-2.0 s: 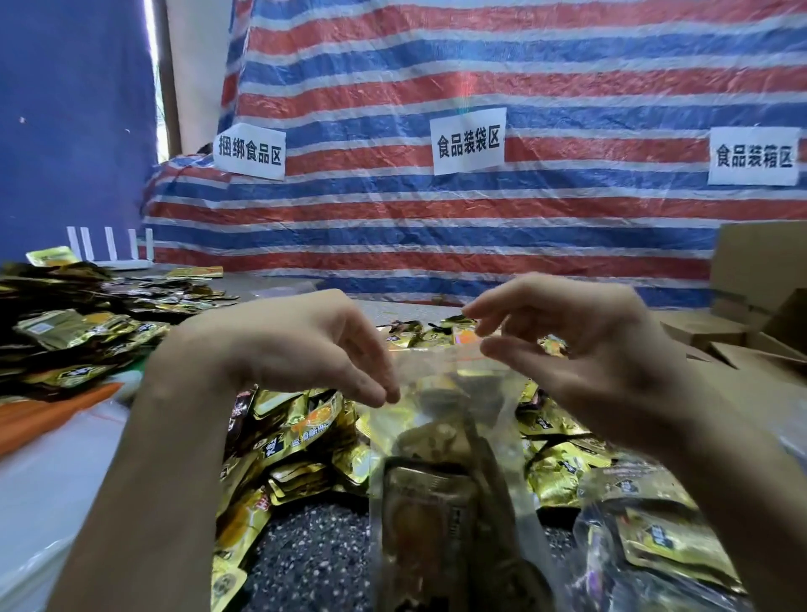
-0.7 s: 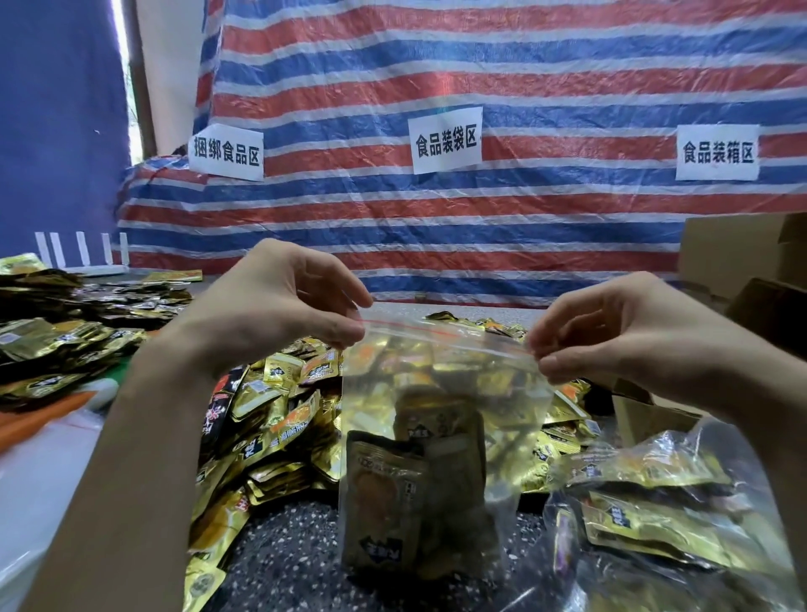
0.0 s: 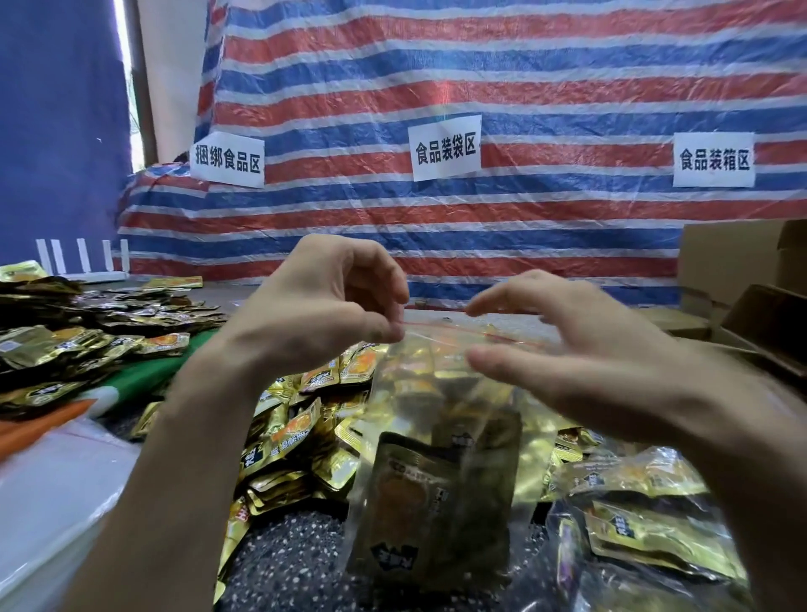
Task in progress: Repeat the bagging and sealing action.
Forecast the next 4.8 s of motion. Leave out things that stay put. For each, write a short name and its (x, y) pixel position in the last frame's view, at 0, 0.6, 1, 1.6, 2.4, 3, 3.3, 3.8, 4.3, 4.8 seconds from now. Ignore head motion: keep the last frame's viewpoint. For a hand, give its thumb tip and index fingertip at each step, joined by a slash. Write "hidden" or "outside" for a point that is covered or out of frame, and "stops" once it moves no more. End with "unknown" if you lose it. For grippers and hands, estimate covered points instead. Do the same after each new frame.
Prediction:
clear zip bag of golden packets: (448, 461) (462, 486) (467, 485) (457, 483) (461, 491) (443, 479) (447, 488) (433, 473) (431, 469) (436, 472)
left hand: (396, 342)/(403, 308) (428, 368)/(439, 327) (435, 373)/(439, 334) (422, 362)/(432, 319) (453, 367)/(449, 380) (454, 361)/(431, 374) (458, 370)/(457, 372) (427, 360)/(428, 364) (408, 354)/(417, 352) (414, 352)/(420, 351)
right hand: (456, 349)/(450, 311) (433, 376)/(444, 373) (431, 376)/(441, 376) (444, 366)/(450, 372) (445, 363)/(450, 372) (453, 362)/(459, 380) (450, 367)/(456, 379) (467, 358)/(480, 376) (524, 386)/(512, 390) (530, 374)/(549, 396)

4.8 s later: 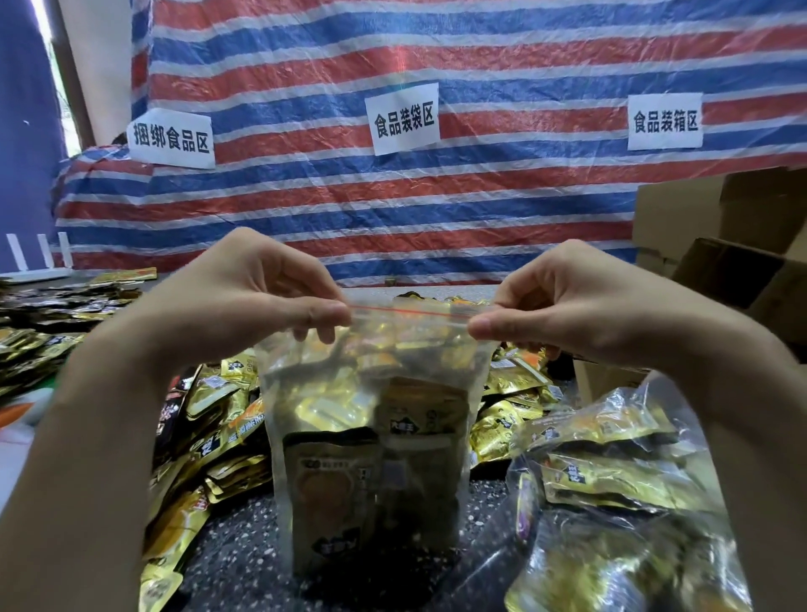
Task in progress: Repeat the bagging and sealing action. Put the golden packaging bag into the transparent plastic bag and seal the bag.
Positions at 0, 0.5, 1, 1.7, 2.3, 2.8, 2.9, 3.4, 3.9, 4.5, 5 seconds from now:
clear zip bag of golden packets: (373, 439) (364, 483) (592, 388) (537, 440) stops
clear zip bag: hidden hidden hidden hidden outside outside outside outside outside (290, 412) (346, 356)
left hand: (349, 320)/(360, 319) (423, 317)/(422, 324) (444, 314)/(452, 312) (410, 300)/(410, 308) (215, 346)/(220, 346) (62, 502)/outside (15, 502)/outside (9, 498)/outside (46, 356)/(49, 389) (430, 287)/(403, 322) (303, 301)/(297, 311)
right hand: (468, 333)/(492, 355) (400, 436)/(387, 409) (610, 363)/(595, 365) (418, 315)/(412, 275) (349, 336)/(347, 333) (349, 345)/(340, 345) (351, 345)/(343, 346) (360, 341)/(354, 344) (365, 305)/(369, 327) (416, 299)/(407, 319) (448, 298)/(445, 286)

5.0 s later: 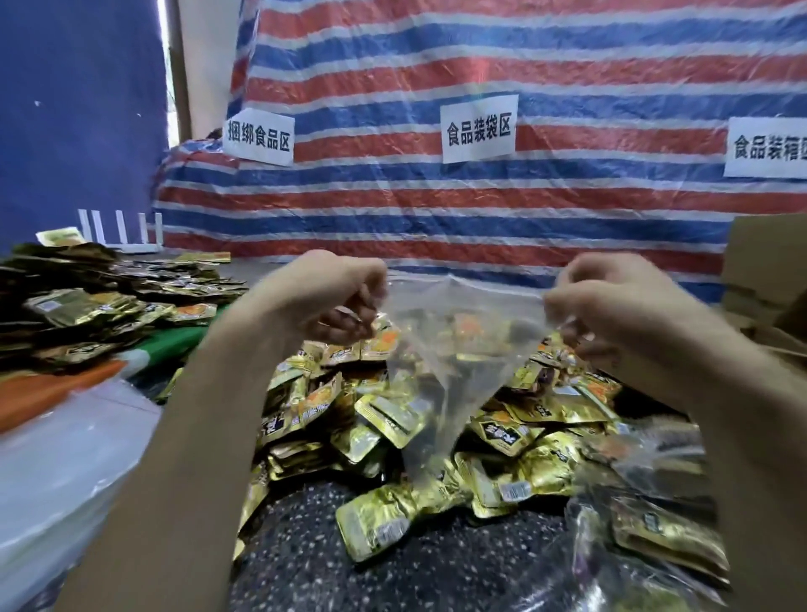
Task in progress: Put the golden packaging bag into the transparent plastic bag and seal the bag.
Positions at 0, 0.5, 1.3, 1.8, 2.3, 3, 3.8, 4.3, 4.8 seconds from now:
clear zip bag: (454, 360) (404, 382) (504, 465) (487, 462) (486, 446) (476, 438) (529, 427) (550, 422) (522, 433)
bundle of golden snack packets: (303, 410) (303, 410) (307, 405) (353, 241) (438, 260) (480, 466) (533, 497) (547, 490) (505, 486)
bundle of golden snack packets: (397, 510) (397, 510) (397, 510) (397, 510) (397, 510) (397, 510) (403, 463) (406, 432) (430, 208)
left hand: (387, 300)/(382, 309) (404, 296)/(393, 291) (322, 445)/(314, 398) (378, 245)/(369, 228) (452, 270)/(459, 264) (464, 326)/(455, 289) (440, 536)/(435, 495) (432, 427)/(414, 411) (450, 192)/(418, 181)
right hand: (533, 314)/(532, 301) (552, 345)/(518, 365) (549, 353)/(523, 368) (518, 368)/(501, 379) (543, 332)/(513, 339) (519, 353)/(518, 346) (567, 326)/(551, 327) (569, 330)/(552, 330) (519, 328)/(500, 339)

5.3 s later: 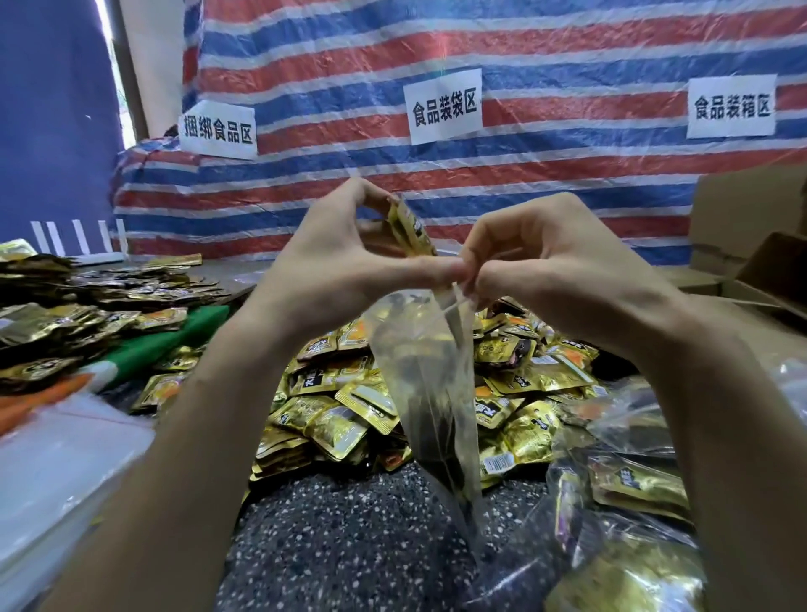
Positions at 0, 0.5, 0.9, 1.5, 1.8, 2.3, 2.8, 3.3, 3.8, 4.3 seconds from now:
clear zip bag: (435, 397) (471, 393) (465, 381) (424, 420) (420, 424) (424, 406) (435, 399) (443, 394) (483, 401) (473, 409)
bundle of golden snack packets: (441, 448) (484, 449) (485, 458) (395, 482) (392, 486) (385, 460) (400, 451) (406, 448) (430, 441) (434, 447)
bundle of golden snack packets: (422, 252) (461, 355) (484, 411) (415, 462) (402, 466) (378, 467) (392, 459) (396, 457) (424, 454) (427, 460)
left hand: (464, 279)/(414, 219) (509, 349)/(461, 330) (467, 271)/(464, 317) (398, 313)/(425, 318) (406, 335)/(389, 330) (347, 305)/(346, 300) (328, 317)/(334, 315) (337, 299)/(337, 298) (402, 300)/(405, 295) (425, 311)/(425, 307)
right hand: (461, 282)/(452, 289) (501, 282)/(477, 295) (506, 272)/(489, 285) (462, 318)/(475, 321) (452, 336)/(474, 332) (508, 335)/(490, 317) (527, 311)/(509, 293) (550, 290)/(530, 270) (421, 294)/(415, 247) (414, 301)/(417, 309)

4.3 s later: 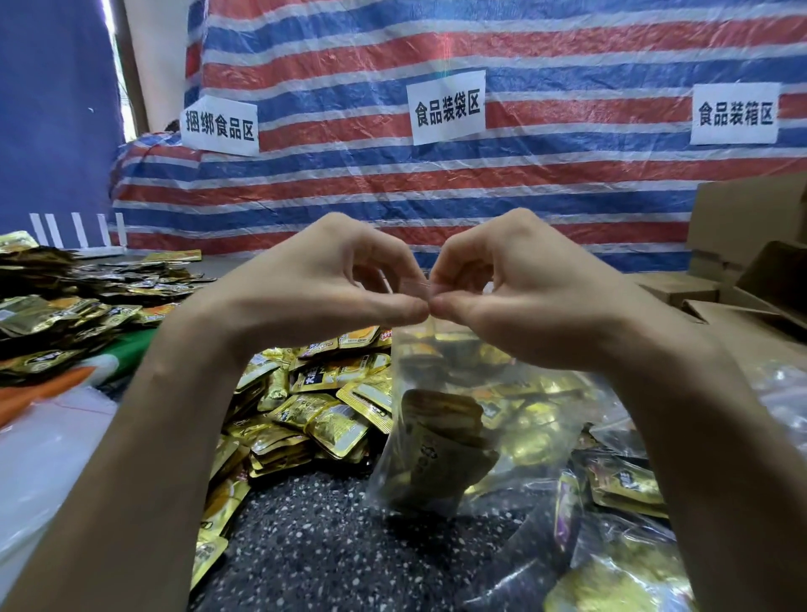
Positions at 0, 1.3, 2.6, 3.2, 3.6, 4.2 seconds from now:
clear zip bag: (479, 410) (452, 411) (435, 406) (430, 405) (445, 400) (458, 412)
bundle of golden snack packets: (439, 448) (408, 455) (398, 448) (393, 448) (402, 448) (426, 430)
bundle of golden snack packets: (439, 462) (412, 469) (399, 460) (393, 459) (403, 458) (429, 440)
left hand: (431, 310)/(431, 306) (423, 313)/(417, 324) (397, 304)/(396, 312) (394, 308)/(384, 320) (361, 312)/(374, 330) (440, 306)/(448, 320)
right hand: (420, 299)/(424, 308) (444, 306)/(444, 318) (471, 303)/(498, 299) (483, 304)/(526, 314) (508, 313)/(536, 308) (478, 375)/(477, 378)

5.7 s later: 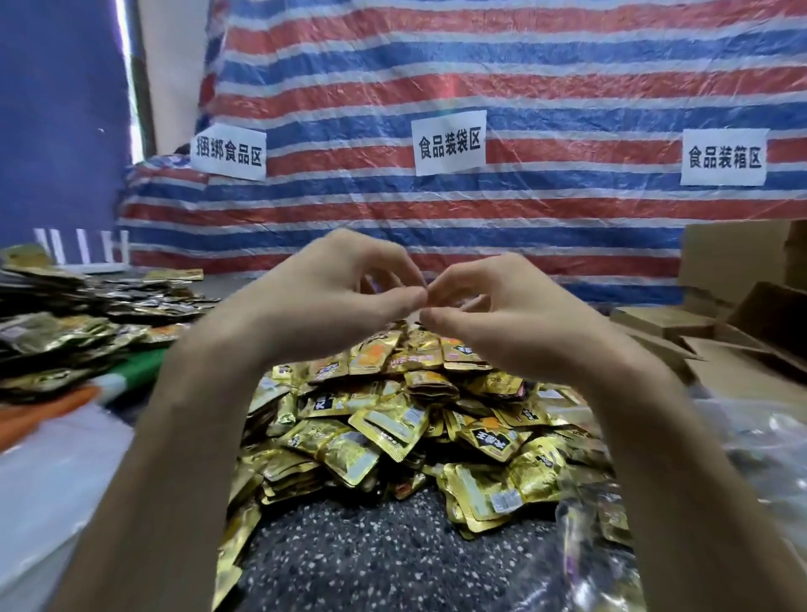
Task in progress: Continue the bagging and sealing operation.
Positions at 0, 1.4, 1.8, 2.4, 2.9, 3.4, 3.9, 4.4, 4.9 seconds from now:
clear zip bag: (57, 486) hidden hidden (64, 528) (440, 366) (383, 377) (453, 402) (445, 392) (468, 447)
right hand: (412, 312)/(406, 309) (446, 324)/(439, 329) (453, 321)/(445, 326) (449, 302)/(444, 331) (502, 261)/(499, 304) (484, 346)/(457, 349) (515, 346)/(495, 362) (527, 282)/(463, 242) (550, 323)/(537, 334)

